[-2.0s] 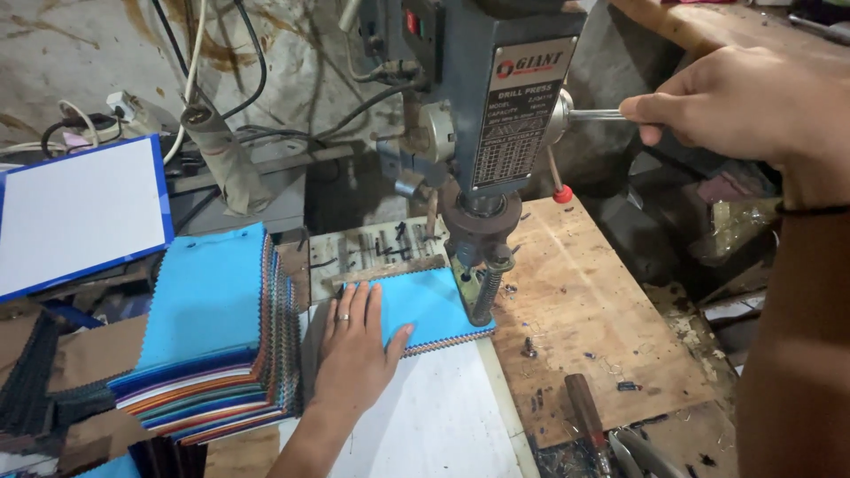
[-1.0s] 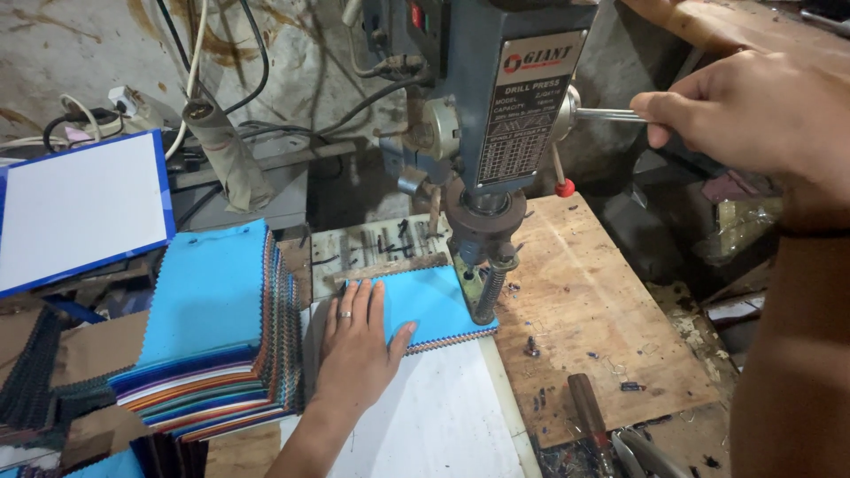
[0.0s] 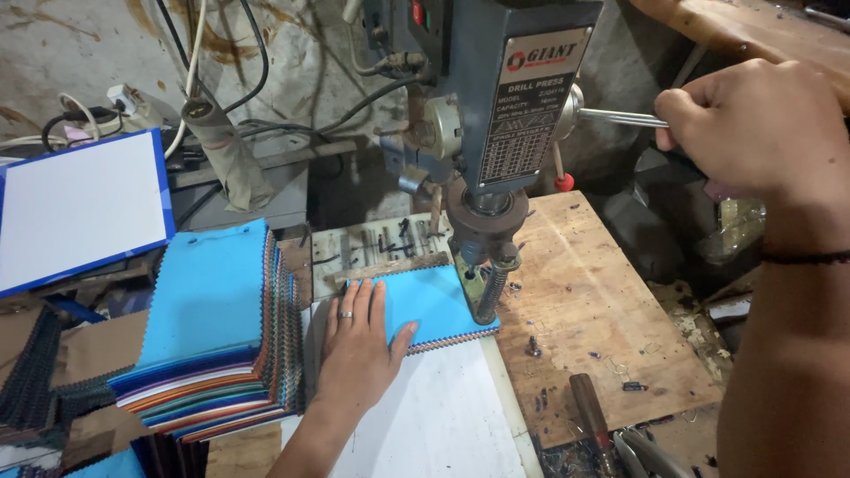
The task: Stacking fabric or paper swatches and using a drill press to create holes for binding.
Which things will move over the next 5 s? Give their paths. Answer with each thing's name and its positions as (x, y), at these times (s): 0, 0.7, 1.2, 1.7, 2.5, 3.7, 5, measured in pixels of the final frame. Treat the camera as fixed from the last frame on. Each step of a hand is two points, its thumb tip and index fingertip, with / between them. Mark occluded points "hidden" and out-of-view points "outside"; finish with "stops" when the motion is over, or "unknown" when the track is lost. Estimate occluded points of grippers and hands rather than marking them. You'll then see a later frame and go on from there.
drill press feed handle with red knobs: (604, 116) (604, 117) (603, 118) (603, 121) (602, 126) (600, 130) (596, 136)
right hand: (678, 103)/(662, 156) (677, 108)/(669, 150) (675, 109)/(671, 151) (675, 112)/(685, 160) (660, 106)/(695, 177) (665, 115)/(700, 190) (615, 146)/(664, 199)

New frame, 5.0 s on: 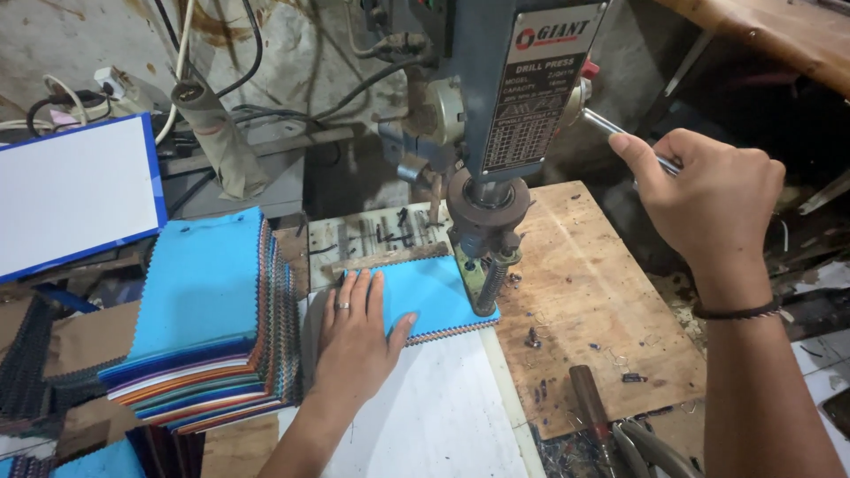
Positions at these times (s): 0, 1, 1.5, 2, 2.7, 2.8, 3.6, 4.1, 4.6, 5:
right hand: (621, 134)/(670, 189) (622, 139)/(657, 182) (618, 142)/(653, 182) (616, 144)/(651, 190) (616, 146)/(642, 189) (615, 147)/(641, 188) (621, 165)/(631, 205) (612, 164)/(640, 211) stops

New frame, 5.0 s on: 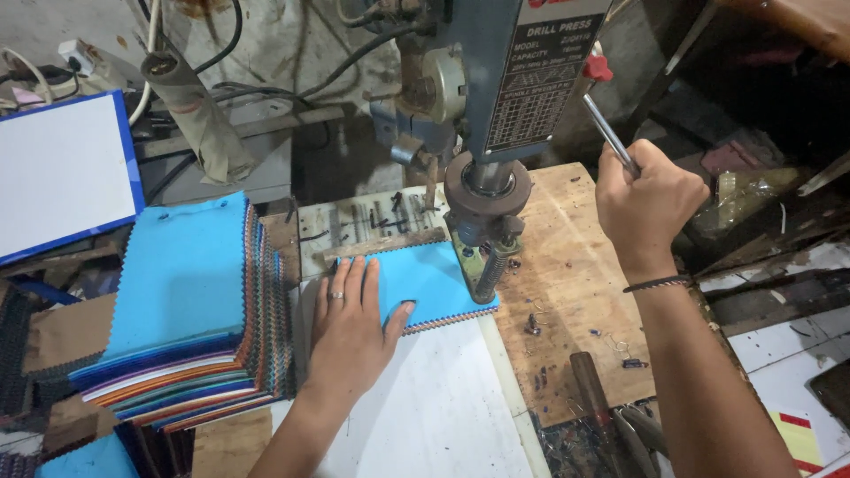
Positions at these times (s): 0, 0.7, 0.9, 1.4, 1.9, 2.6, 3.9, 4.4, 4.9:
left hand: (409, 307)/(373, 262) (501, 384)/(487, 364) (457, 330)/(456, 313) (401, 296)/(372, 262) (390, 300)/(361, 265) (386, 302)/(360, 265) (387, 302)/(360, 265) (406, 310)/(379, 273) (419, 318)/(397, 284)
right hand: (618, 147)/(640, 193) (621, 150)/(634, 194) (619, 152)/(630, 191) (613, 151)/(611, 185) (613, 155)/(621, 191) (611, 150)/(616, 190) (604, 154)/(606, 182) (600, 149)/(601, 180) (596, 142)/(599, 176)

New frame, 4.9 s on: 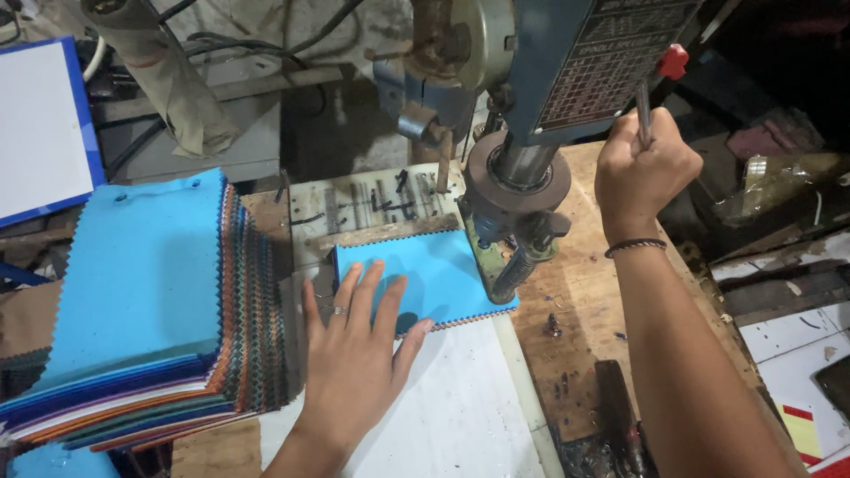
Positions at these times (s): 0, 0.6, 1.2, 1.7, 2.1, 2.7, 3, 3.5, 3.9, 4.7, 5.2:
blue-topped fabric swatch bundle: (421, 281) (422, 280) (423, 284) (420, 282) (418, 282) (434, 343) (439, 331) (439, 330) (435, 322) (462, 370) (458, 384)
drill press feed handle with red knobs: (643, 104) (637, 114) (668, 81) (642, 29) (638, 27) (650, 14) stops
left hand: (428, 325)/(402, 283) (439, 329)/(415, 287) (407, 345)/(412, 301) (367, 332)/(405, 296) (371, 333)/(407, 300) (428, 389)/(436, 366) (415, 386)/(437, 365) (413, 344)/(370, 300) (415, 335)/(364, 323) (433, 369)/(399, 390) (419, 385)/(410, 377)
right hand: (642, 119)/(644, 161) (626, 130)/(630, 150) (704, 131)/(721, 172) outside outside (570, 378)/(575, 348) (562, 381)/(561, 347) (541, 358)/(536, 321) (503, 299)/(512, 275) (524, 345)/(544, 339) (528, 362)/(521, 356)

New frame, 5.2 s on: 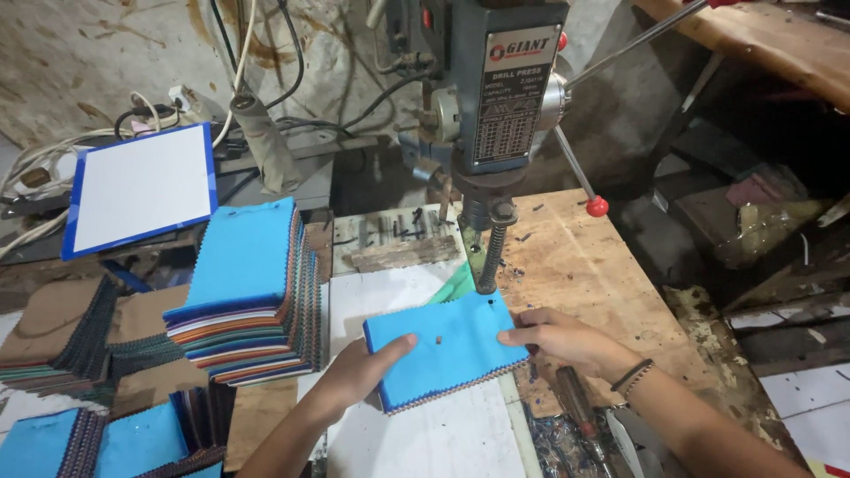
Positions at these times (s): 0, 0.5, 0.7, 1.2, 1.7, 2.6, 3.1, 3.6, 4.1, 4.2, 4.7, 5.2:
blue-topped fabric swatch bundle: (446, 349) (432, 403) (411, 413) (397, 409) (397, 410) (425, 440) (441, 449) (431, 444) (433, 442) (432, 440) (442, 434) (435, 445)
wooden-handled screwdriver: (584, 416) (584, 416) (584, 416) (584, 416) (584, 416) (584, 416) (584, 416) hidden hidden hidden (568, 421) (678, 470)
left hand: (414, 335)/(412, 345) (396, 388)/(380, 382) (375, 402)/(349, 380) (361, 400)/(335, 396) (362, 402)/(327, 405) (352, 465)/(360, 450) (363, 474)/(361, 450) (352, 452)/(330, 472) (372, 474)/(374, 454) (369, 474)/(372, 456) (445, 422)/(438, 391) (512, 428)/(475, 378)
right hand: (500, 336)/(500, 340) (488, 391)/(497, 375) (468, 396)/(492, 388) (449, 386)/(464, 370) (416, 371)/(426, 318) (497, 426)/(492, 424) outside/(539, 476) (516, 404)/(529, 419) (508, 419)/(512, 393) (508, 420)/(514, 397) (567, 443)/(567, 395) (653, 464)/(687, 396)

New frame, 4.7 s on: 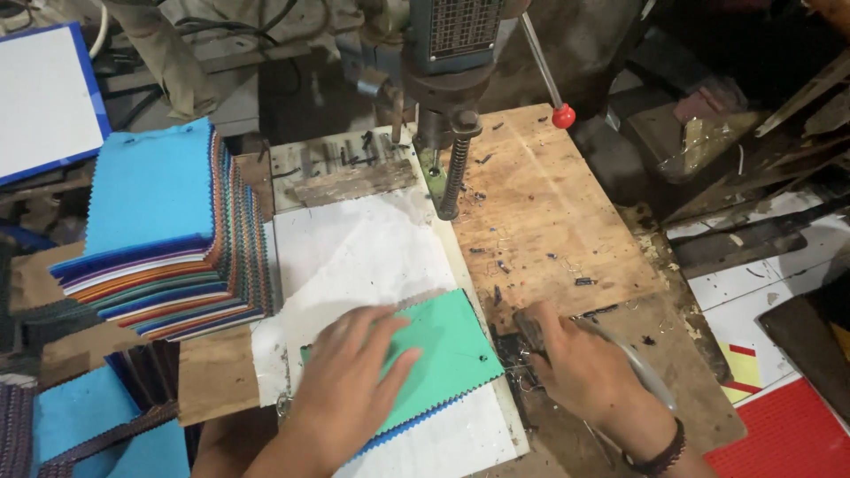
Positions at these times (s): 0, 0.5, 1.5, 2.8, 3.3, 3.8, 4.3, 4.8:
blue-topped fabric swatch bundle: (412, 365) (405, 377) (402, 386) (396, 393) (406, 411) (385, 378) (389, 403) (389, 411)
wooden-handled screwdriver: (534, 339) (644, 374) (524, 390) (535, 350) (547, 378) (547, 378) (542, 360) (523, 318)
left hand: (413, 354)/(405, 324) (482, 352)/(441, 308) (477, 349)/(453, 311) (422, 350)/(413, 320) (376, 421)/(356, 372) (339, 428)/(346, 409) (355, 380)/(335, 353) (432, 385)/(409, 330)
right hand: (532, 358)/(532, 314) (619, 370)/(652, 304) (552, 373)/(503, 382) (529, 347)/(525, 316) (432, 386)/(431, 350) (463, 393)/(448, 385) (546, 376)/(532, 317) (540, 346)/(583, 266)

